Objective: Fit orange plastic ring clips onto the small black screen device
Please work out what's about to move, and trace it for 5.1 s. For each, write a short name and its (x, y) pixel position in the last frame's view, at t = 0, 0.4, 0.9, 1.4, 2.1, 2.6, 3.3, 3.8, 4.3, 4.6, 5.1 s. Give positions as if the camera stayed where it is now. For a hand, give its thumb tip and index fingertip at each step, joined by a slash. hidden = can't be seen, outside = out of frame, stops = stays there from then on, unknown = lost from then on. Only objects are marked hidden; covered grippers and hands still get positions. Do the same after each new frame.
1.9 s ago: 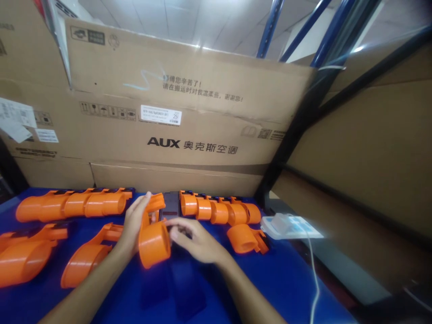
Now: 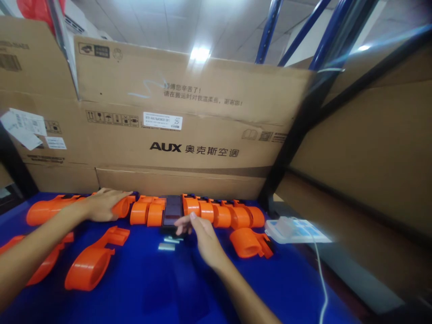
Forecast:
orange plastic ring clip: (120, 207) (119, 197) (151, 231) (184, 239) (178, 251) (177, 251) (147, 233) (162, 248) (174, 261) (174, 263) (173, 258)
small black bar: hidden hidden hidden (187, 197) (182, 205) (180, 204) (173, 201) (168, 199) (176, 210) (176, 212) (173, 209)
left hand: (119, 213)/(134, 192) (116, 203)/(131, 183) (145, 241)/(171, 206) (186, 244)/(189, 203) (182, 208)/(183, 204) (180, 208)/(181, 201) (144, 190)/(157, 194) (167, 201)/(167, 199) (180, 213)/(179, 214) stops
right hand: (195, 210)/(175, 225) (195, 209)/(177, 221) (183, 217)/(178, 213) (194, 210)/(194, 216) (191, 220)/(192, 227) (191, 219)/(189, 226) (169, 241)/(164, 231) (184, 219)/(182, 208) (186, 222)/(183, 211) (187, 222)/(181, 213) (187, 225)/(181, 206)

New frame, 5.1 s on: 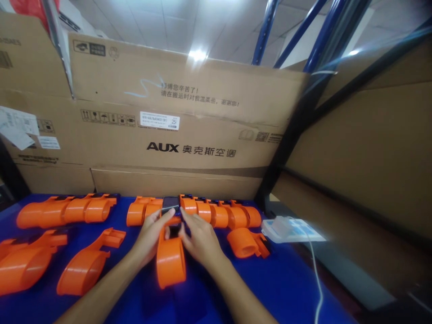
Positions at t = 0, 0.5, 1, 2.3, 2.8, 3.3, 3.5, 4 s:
orange plastic ring clip: (171, 259) (170, 263) (172, 268) (165, 265) (158, 259) (151, 252) (152, 255) (161, 267)
small black bar: (170, 210) (171, 212) (171, 215) (170, 214) (181, 214) hidden hidden hidden
left hand: (175, 211)/(175, 215) (178, 214)/(176, 217) (177, 215)/(177, 218) (176, 214)/(176, 217) (168, 206)/(171, 213) (155, 198)/(163, 212) (159, 199)/(166, 214) (172, 211)/(173, 214)
right hand: (184, 225)/(179, 206) (185, 228)/(179, 209) (184, 224)/(180, 218) (196, 224)/(191, 221) (188, 219)/(184, 211) (167, 234)/(166, 231) (167, 236)/(166, 233) (177, 213)/(175, 211)

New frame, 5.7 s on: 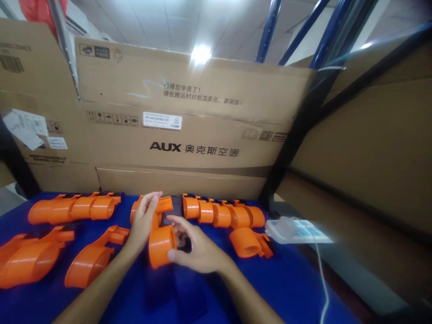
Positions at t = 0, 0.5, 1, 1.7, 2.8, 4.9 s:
orange plastic ring clip: (162, 244) (147, 217) (122, 211) stops
orange plastic ring clip: (103, 208) (103, 208) (103, 208) (103, 209) (180, 239) (157, 247)
small black bar: hidden hidden hidden hidden (184, 197) (166, 200)
left hand: (155, 197)/(160, 194) (149, 227)/(157, 200) (122, 218)/(135, 196) (101, 212)/(116, 196) (172, 249)/(194, 232) (159, 204)/(162, 204)
right hand: (169, 252)/(168, 218) (177, 227)/(180, 203) (193, 210)/(192, 203) (193, 210)/(191, 205) (191, 209)/(190, 213) (188, 248)/(184, 248)

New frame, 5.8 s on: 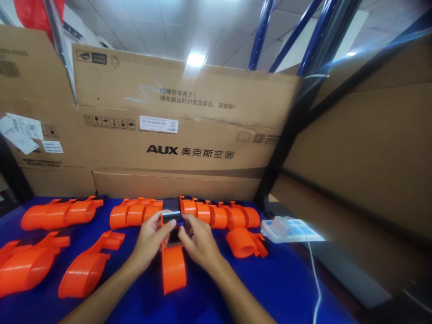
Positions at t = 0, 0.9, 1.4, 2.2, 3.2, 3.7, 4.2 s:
orange plastic ring clip: (173, 265) (171, 262) (166, 268) (159, 287) (150, 279) (150, 276) (149, 274)
small black bar: (171, 217) (168, 217) (168, 219) (174, 231) (185, 226) (175, 234) hidden
left hand: (174, 220)/(173, 214) (172, 217)/(174, 214) (173, 221)/(171, 214) (179, 232)/(178, 229) (167, 221)/(168, 222) unknown
right hand: (181, 227)/(177, 222) (183, 230)/(177, 214) (185, 229)/(176, 219) (204, 248)/(199, 241) (191, 232)/(192, 229) (187, 239)/(186, 236) (178, 223)/(175, 221)

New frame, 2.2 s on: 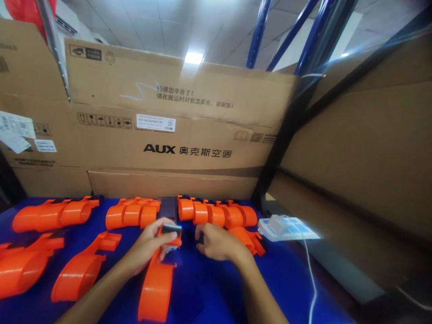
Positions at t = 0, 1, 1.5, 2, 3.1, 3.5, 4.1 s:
orange plastic ring clip: (156, 288) (147, 280) (147, 277) (146, 274) (134, 253) (142, 252) (155, 238)
small black bar: (171, 230) (183, 226) (173, 234) hidden hidden hidden hidden
left hand: (177, 232)/(175, 228) (164, 221)/(166, 222) unknown
right hand: (202, 247)/(197, 240) (188, 231)/(190, 229) (185, 238)/(184, 236) (176, 223)/(172, 221) (187, 214)/(186, 218) (174, 235)/(173, 237) (167, 242)/(168, 216)

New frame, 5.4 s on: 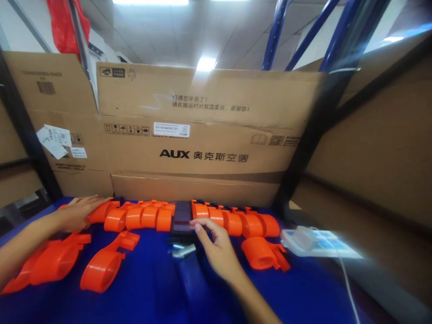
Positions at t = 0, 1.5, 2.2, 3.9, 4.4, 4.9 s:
orange plastic ring clip: (99, 212) (182, 256) (185, 258) hidden (148, 244) (157, 253)
left hand: (91, 217)/(111, 197) (174, 273)/(197, 241) (185, 215)/(187, 211) unknown
right hand: (195, 224)/(190, 221) (194, 223)/(190, 219) (196, 226)/(190, 227) (156, 282)/(168, 281) (170, 270)/(169, 273) (187, 234)/(186, 226)

